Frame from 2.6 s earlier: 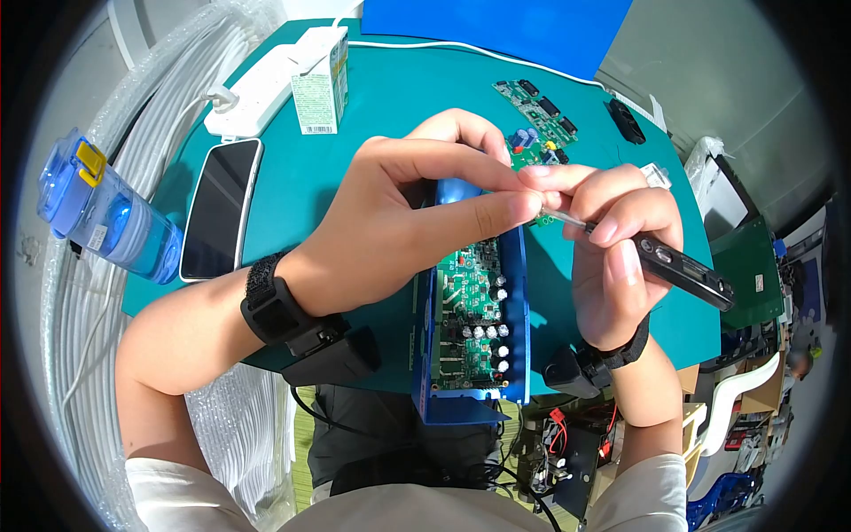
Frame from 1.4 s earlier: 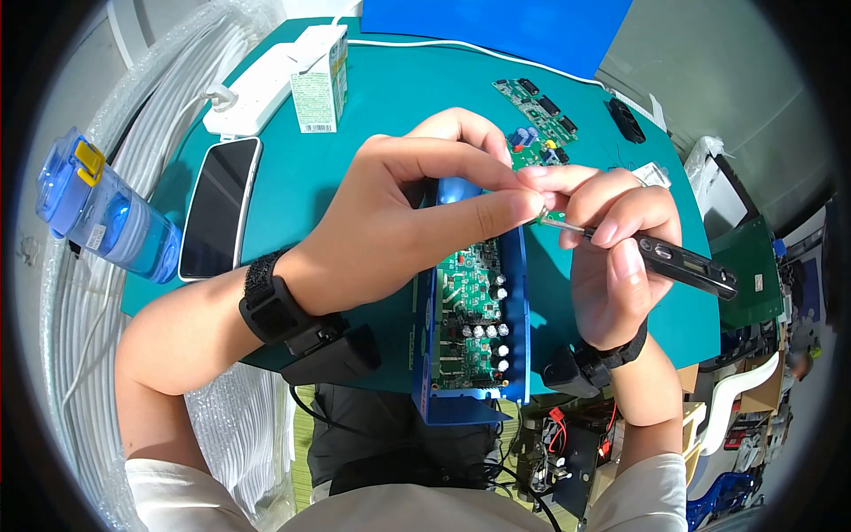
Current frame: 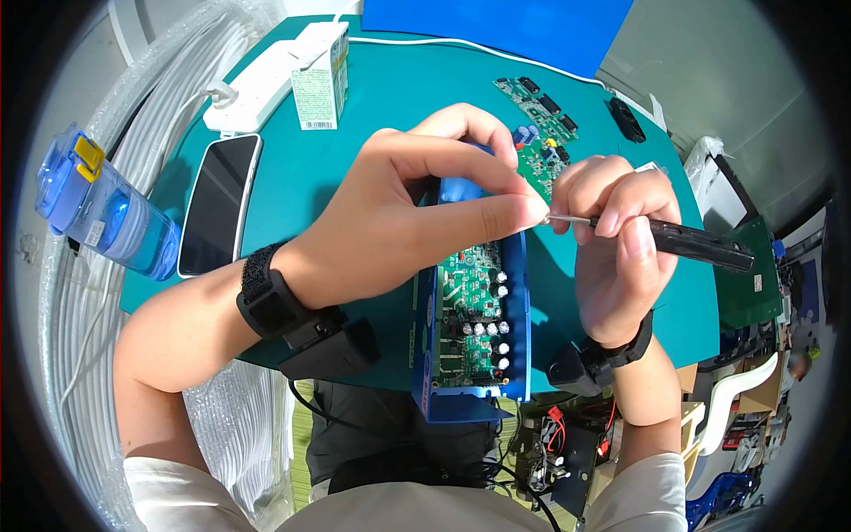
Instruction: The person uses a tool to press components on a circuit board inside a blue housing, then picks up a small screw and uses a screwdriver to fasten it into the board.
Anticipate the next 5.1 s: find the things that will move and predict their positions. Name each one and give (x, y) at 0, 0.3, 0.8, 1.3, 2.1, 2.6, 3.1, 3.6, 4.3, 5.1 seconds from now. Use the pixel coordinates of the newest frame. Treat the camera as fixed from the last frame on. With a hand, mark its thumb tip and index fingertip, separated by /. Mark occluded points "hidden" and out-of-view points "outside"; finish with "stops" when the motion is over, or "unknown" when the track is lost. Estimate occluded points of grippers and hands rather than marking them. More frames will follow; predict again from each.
black precision screwdriver: (662, 237) (663, 240) (661, 264) (662, 263) (663, 255) (659, 260) (662, 236) (657, 226) (624, 278) (620, 287)
small silver screw: (547, 218) (545, 224) (545, 229) (545, 224) (546, 222) (547, 224) (545, 219) (544, 197) stops
left hand: (518, 223)/(517, 213) (516, 228)/(517, 216) (511, 234)/(511, 216) (512, 224)/(514, 213) (514, 224)/(512, 212) (514, 228)/(512, 215) (514, 226)/(517, 212) (515, 214)/(515, 201) (511, 206)/(521, 196) (509, 213)/(514, 202)
right hand: (629, 224)/(609, 219) (636, 229)/(608, 223) (611, 250)/(606, 237) (624, 252)/(612, 239) (620, 232)/(609, 224) (624, 246)/(611, 229) (655, 219)/(613, 220) (595, 191)/(594, 187) (536, 214)/(542, 195) (537, 216)/(558, 185)

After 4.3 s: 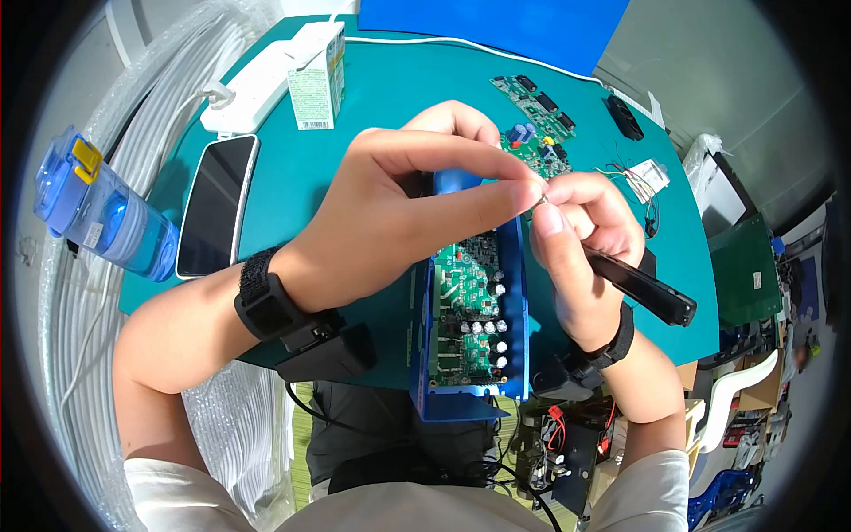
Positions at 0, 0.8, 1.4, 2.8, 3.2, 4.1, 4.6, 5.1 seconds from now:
black precision screwdriver: (621, 275) (617, 284) (610, 294) (593, 292) (596, 293) (604, 287) (600, 292) (609, 297)
right hand: (532, 212)/(539, 192) (534, 214)/(554, 183) (531, 213)/(557, 188) (527, 214)/(547, 199) (525, 213)/(544, 199) (526, 209)/(546, 190) (526, 210)/(546, 206) (534, 214)/(544, 203)

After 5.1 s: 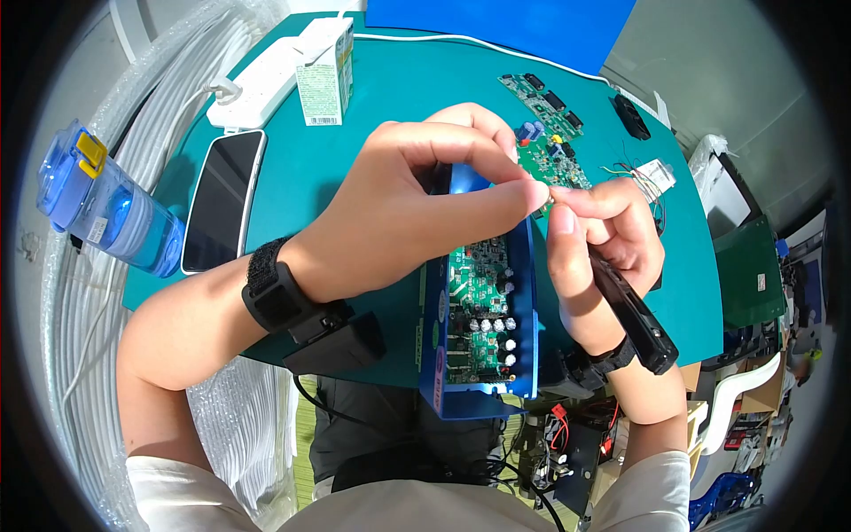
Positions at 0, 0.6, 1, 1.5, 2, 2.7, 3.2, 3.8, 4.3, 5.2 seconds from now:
black precision screwdriver: (620, 295) (611, 294) (606, 293) (609, 280) (610, 284) (636, 231) (638, 224) (636, 229) (635, 233) (644, 244)
small silver screw: (551, 198) (554, 196) (549, 196) (549, 194) (552, 195) (560, 164) (561, 163) (556, 169) (552, 174) (548, 182)
left hand: (523, 207)/(510, 209) (518, 208)/(506, 211) (518, 206)/(510, 205) (514, 202)/(506, 202) (521, 204)/(513, 196) (518, 197)/(516, 188) stops
right hand: (545, 211)/(556, 201) (540, 213)/(560, 192) (537, 212)/(561, 194) (533, 205)/(563, 181) (538, 205)/(563, 185) (560, 182)/(559, 166) (557, 182)/(557, 167) unknown

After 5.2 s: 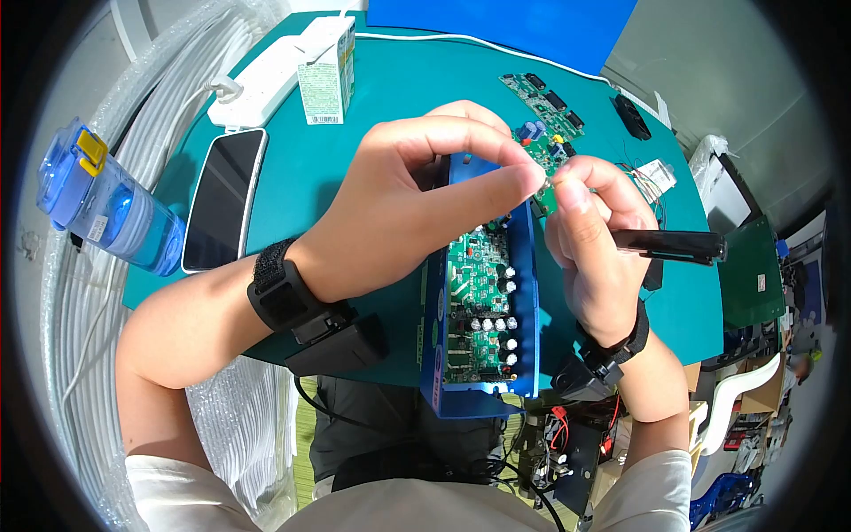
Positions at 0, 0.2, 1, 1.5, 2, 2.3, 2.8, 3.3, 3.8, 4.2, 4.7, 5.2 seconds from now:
black precision screwdriver: (646, 243) (646, 255) (644, 256) (646, 250) (646, 250) (640, 254) (636, 258) (634, 262) (636, 263) (631, 266) (637, 274) (639, 271)
small silver screw: (551, 181) (552, 183) (553, 183) (554, 183) (566, 179) (551, 187) (549, 190) (553, 199) (556, 195) stops
right hand: (559, 191)/(552, 174) (571, 195)/(559, 179) (560, 200)/(565, 197) (562, 194)/(557, 178) (561, 195)/(564, 181) (554, 203)/(558, 177) (553, 203)/(556, 177) (548, 212)/(557, 184) (552, 214)/(555, 187) (545, 214)/(549, 195) (552, 212)/(565, 179) (557, 208)/(565, 179)

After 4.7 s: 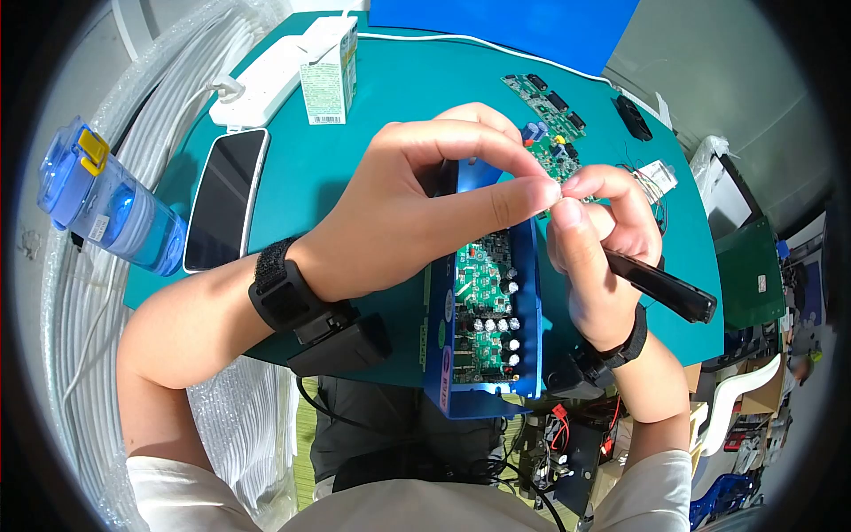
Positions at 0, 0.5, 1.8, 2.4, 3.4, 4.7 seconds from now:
black precision screwdriver: (640, 275) (641, 273) (618, 248) (538, 260) (530, 281) (612, 233)
blue housing with circuit board: (483, 290) (483, 290) (479, 292) (471, 294) (467, 305) (477, 307)
small silver screw: (560, 193) (558, 192) (522, 199) hidden hidden hidden
left hand: (527, 207)/(530, 191) (527, 205)/(527, 190) (496, 143)/(516, 143) (486, 147)/(514, 143) (500, 206)/(518, 200) (487, 199)/(518, 188)
right hand: (556, 213)/(568, 181) (560, 209)/(569, 180) (529, 206)/(529, 187) (514, 245)/(503, 233) (517, 268)/(506, 253) (664, 174)/(569, 214)

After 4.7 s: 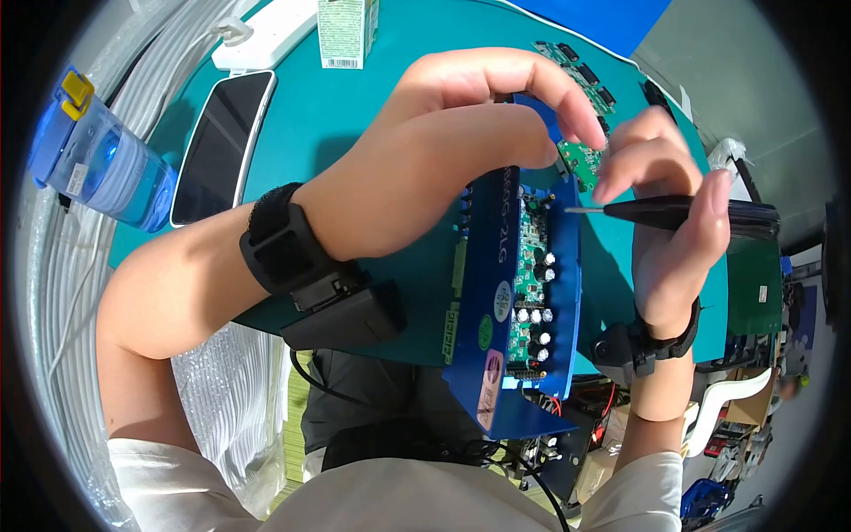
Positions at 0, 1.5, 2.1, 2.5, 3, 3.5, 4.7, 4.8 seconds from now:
black precision screwdriver: (672, 213) (612, 187) (614, 213) (604, 201) (615, 229) (613, 199) (607, 217) (607, 216)
right hand: (733, 159)/(622, 185) (541, 189)/(562, 198) (679, 169)/(623, 110) (660, 192)/(613, 145) (691, 221)/(593, 198) (697, 161)/(597, 182) (660, 198)/(609, 175) (654, 189)/(610, 166)

